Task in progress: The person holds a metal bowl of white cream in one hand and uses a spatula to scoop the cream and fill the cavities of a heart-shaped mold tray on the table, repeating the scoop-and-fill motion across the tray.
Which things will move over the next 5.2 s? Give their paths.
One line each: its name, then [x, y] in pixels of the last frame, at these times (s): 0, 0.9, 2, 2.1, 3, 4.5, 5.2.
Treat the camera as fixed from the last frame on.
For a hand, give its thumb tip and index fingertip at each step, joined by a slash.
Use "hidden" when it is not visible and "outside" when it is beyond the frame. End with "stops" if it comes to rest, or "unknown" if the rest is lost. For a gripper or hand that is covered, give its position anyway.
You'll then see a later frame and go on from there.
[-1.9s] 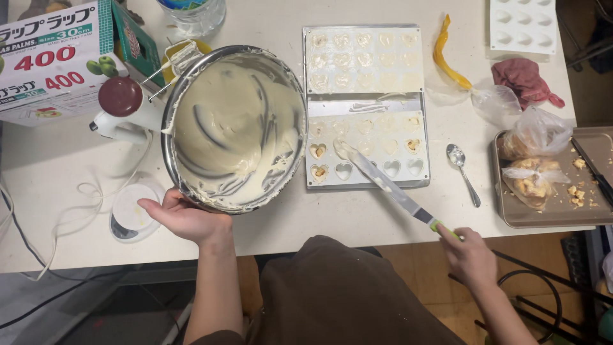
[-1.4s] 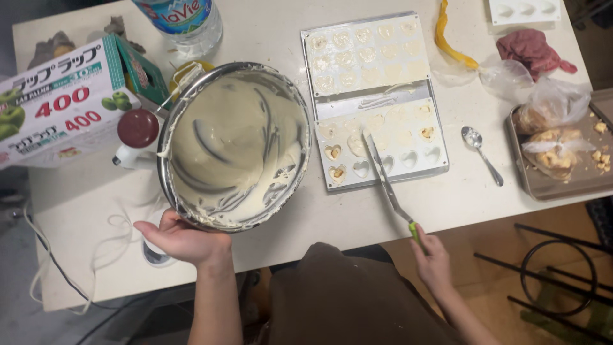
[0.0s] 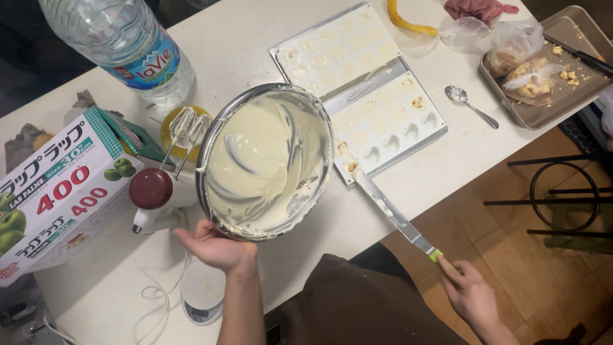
metal bowl of white cream: [265, 161] [262, 170] [245, 170] [251, 172] [261, 178] [261, 185] [253, 189]
offset spatula with green handle: [408, 229] [375, 193] [422, 214] [404, 216] [410, 220] [407, 220] [375, 212]
left hand: [174, 235]/[211, 236] [180, 214]/[231, 219] [170, 248]/[215, 236] [175, 248]/[219, 240] [184, 247]/[227, 241] [181, 253]/[224, 243] [173, 264]/[218, 253]
right hand: [441, 276]/[439, 258] [432, 223]/[420, 198] [459, 262]/[454, 242] [445, 257]/[444, 235] [444, 266]/[443, 245] [445, 270]/[441, 248] [409, 258]/[406, 237]

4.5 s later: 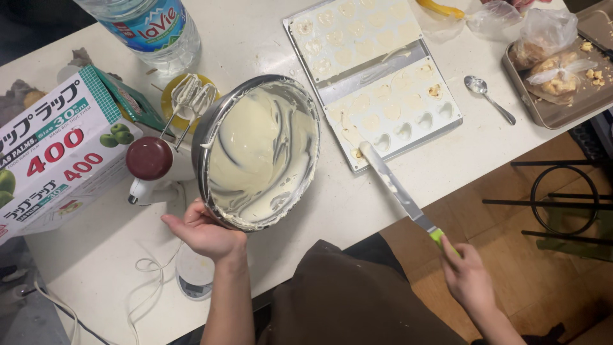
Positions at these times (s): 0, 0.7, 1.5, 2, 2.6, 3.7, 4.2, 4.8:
metal bowl of white cream: [257, 153] [248, 158] [252, 160] [254, 156] [267, 173] [237, 193] [280, 223] [303, 222]
offset spatula with green handle: [408, 205] [376, 194] [404, 194] [404, 174] [470, 109] [408, 129] [417, 126] [431, 117]
left hand: [163, 221]/[212, 214] [153, 232]/[205, 224] [156, 236]/[208, 227] [163, 237]/[211, 230] [230, 294]/[264, 267] [197, 340]/[239, 305] outside/[309, 329] outside/[338, 327]
right hand: [442, 260]/[441, 237] [407, 245]/[406, 223] [436, 241]/[433, 220] [443, 211]/[443, 190] [507, 137]/[504, 121] [452, 140]/[441, 125] [470, 119]/[451, 110] [488, 113]/[468, 110]

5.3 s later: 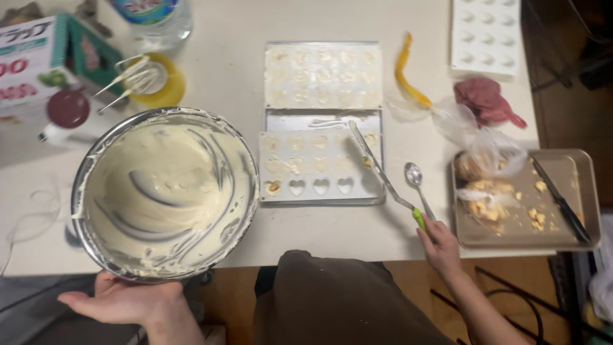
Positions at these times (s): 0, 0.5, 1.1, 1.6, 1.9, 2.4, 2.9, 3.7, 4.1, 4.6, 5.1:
metal bowl of white cream: [166, 195] [185, 172] [216, 153] [173, 149] [165, 144] [163, 144] [169, 147] [196, 150] [188, 146] [196, 144] [214, 134]
offset spatula with green handle: [391, 190] [390, 200] [421, 253] [368, 224] [333, 205] [334, 216] [334, 229] [351, 236] [347, 226] [344, 234] [332, 246]
left hand: [67, 304]/[113, 270] [73, 266]/[123, 246] [102, 224]/[148, 224] [34, 204]/[85, 208] [21, 184]/[75, 187] [13, 165]/[81, 164] [23, 168]/[85, 174] [57, 167]/[108, 179] [45, 169]/[104, 176] [54, 158]/[109, 168] [87, 147]/[124, 165]
right hand: [417, 228]/[420, 209] [411, 242]/[414, 225] [444, 311]/[451, 291] [371, 268]/[382, 254] [336, 252]/[349, 239] [320, 263]/[330, 252] [325, 264]/[317, 256] [344, 285]/[357, 273] [337, 272]/[350, 261] [335, 280]/[349, 269] [334, 309]/[345, 288]

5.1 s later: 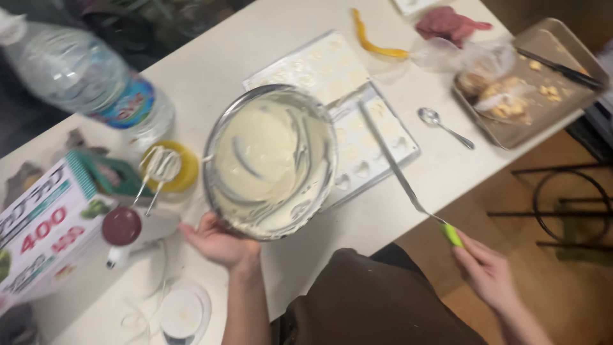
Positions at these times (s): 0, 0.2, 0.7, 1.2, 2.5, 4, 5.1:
metal bowl of white cream: [271, 162] [280, 153] [283, 151] [272, 140] [282, 170] [252, 196] [251, 204]
offset spatula with green handle: [415, 201] [393, 209] [405, 157] [369, 210] [474, 148] [423, 149] [413, 160]
left hand: [179, 231]/[217, 228] [195, 226]/[239, 227] [208, 239]/[258, 231] [199, 234]/[244, 230] [239, 281]/[276, 266] [185, 311]/[227, 291] [180, 326]/[222, 306]
right hand: [454, 249]/[450, 228] [463, 241]/[453, 217] [480, 186]/[469, 168] [432, 221]/[417, 219] [540, 176]/[531, 158] [461, 177]/[458, 163] [445, 192]/[444, 176]

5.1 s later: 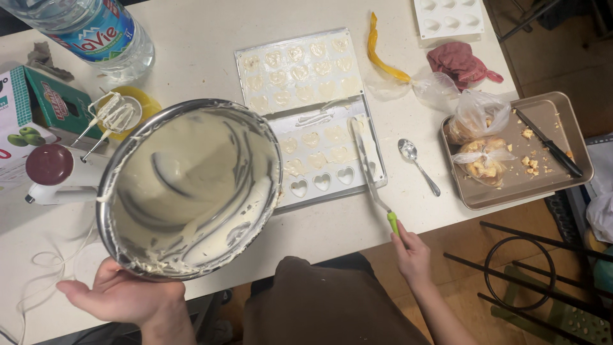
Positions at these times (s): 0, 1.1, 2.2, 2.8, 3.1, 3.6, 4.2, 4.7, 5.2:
metal bowl of white cream: [191, 190] [195, 183] [216, 177] [227, 172] [223, 178] [213, 187] [239, 174] [252, 172] [207, 194]
offset spatula with green handle: [374, 192] [382, 209] [380, 173] [406, 167] [402, 176] [380, 163] [415, 208] [425, 198] [387, 191]
left hand: [66, 295]/[121, 285] [65, 284]/[129, 274] [107, 295]/[166, 275] [120, 288]/[182, 259] [112, 287]/[174, 261] [101, 298]/[165, 276] [129, 278]/[186, 266] [140, 270]/[197, 257] [93, 305]/[145, 293]
right hand: [392, 233]/[398, 217] [410, 254]/[409, 237] [412, 210]/[410, 194] [425, 210]/[428, 194] [424, 219]/[429, 201] [400, 199]/[405, 181] [445, 251]/[448, 231] [455, 238]/[445, 243] [402, 234]/[403, 216]

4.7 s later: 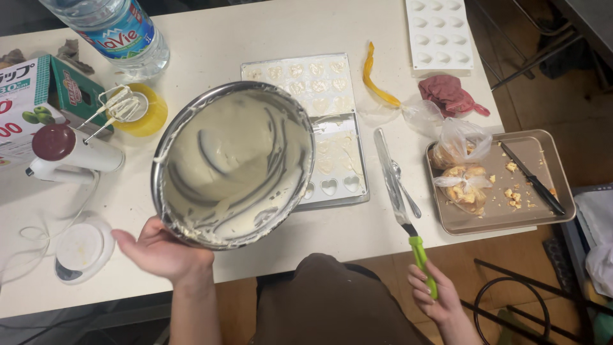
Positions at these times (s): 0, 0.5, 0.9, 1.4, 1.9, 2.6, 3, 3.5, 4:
metal bowl of white cream: [234, 165] [190, 181] [150, 174] [147, 164] [143, 131] [153, 129] [188, 135] [207, 140] [212, 151]
offset spatula with green handle: [401, 213] [367, 204] [339, 198] [293, 200] [248, 197] [308, 227] [318, 235] [394, 209] [382, 195]
left hand: [114, 239]/[169, 234] [63, 265]/[114, 261] [9, 246]/[79, 212] outside/[45, 214] [36, 169]/[71, 179] [46, 173]/[98, 192] [86, 180]/[141, 195] [116, 199]/[161, 207] [114, 229]/[167, 229]
right hand: [427, 255]/[417, 259] [377, 247]/[381, 230] [337, 234]/[349, 219] [298, 250]/[306, 231] [273, 257]/[275, 234] [349, 287]/[349, 260] [367, 281]/[360, 265] [421, 260]/[415, 244] [410, 231]/[410, 214]

